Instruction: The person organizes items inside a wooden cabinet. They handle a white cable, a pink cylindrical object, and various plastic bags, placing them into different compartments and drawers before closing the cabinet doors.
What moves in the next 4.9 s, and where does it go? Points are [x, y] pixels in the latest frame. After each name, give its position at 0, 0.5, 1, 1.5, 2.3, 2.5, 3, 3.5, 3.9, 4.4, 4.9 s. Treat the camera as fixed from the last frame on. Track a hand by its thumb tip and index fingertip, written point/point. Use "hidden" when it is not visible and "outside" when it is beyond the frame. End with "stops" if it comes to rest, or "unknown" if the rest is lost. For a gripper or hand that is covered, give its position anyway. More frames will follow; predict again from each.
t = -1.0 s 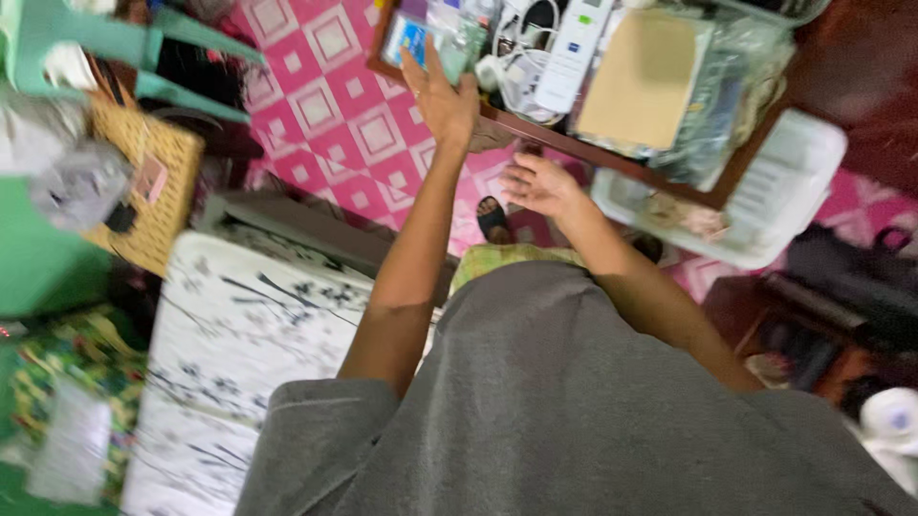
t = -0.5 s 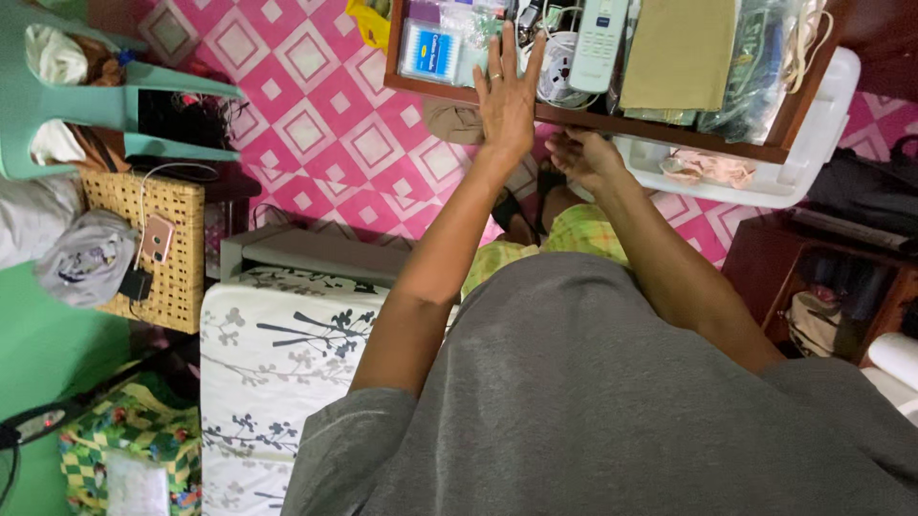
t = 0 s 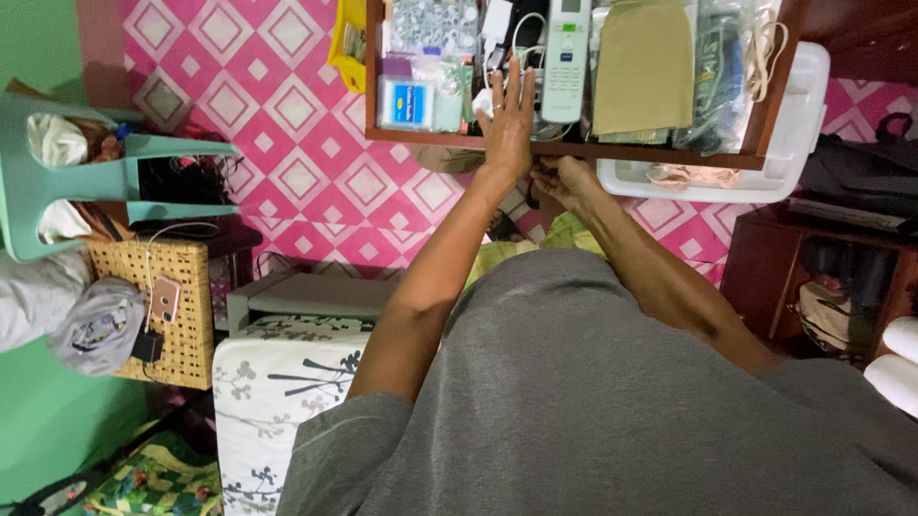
wooden drawer: [577, 64] [577, 64] [577, 64] [583, 61] [587, 40] [576, 14] outside outside outside outside outside
left hand: [512, 130]/[530, 67] [521, 140]/[538, 71] [485, 131]/[442, 61] [407, 129]/[429, 123] [400, 113]/[414, 106] [390, 78]/[404, 77] outside outside outside outside outside
right hand: [546, 158]/[538, 155] [546, 160]/[538, 159] [545, 159]/[542, 157] [548, 156]/[546, 157] [545, 144]/[542, 149] [538, 116]/[535, 118] [531, 35]/[529, 39] outside outside outside outside

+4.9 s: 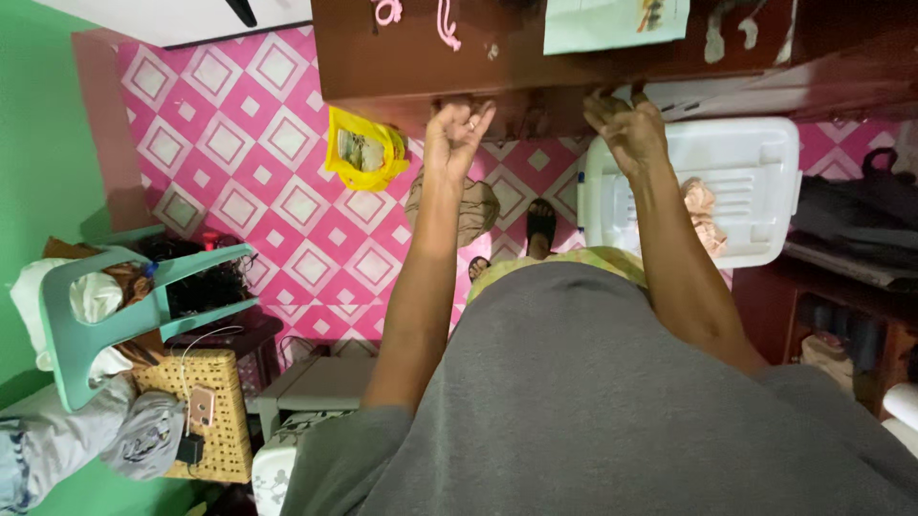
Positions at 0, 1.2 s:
wooden drawer: [542, 97] [588, 118]
left hand: [456, 108]/[456, 109] [573, 102]/[635, 87]
right hand: [609, 128]/[622, 91] outside

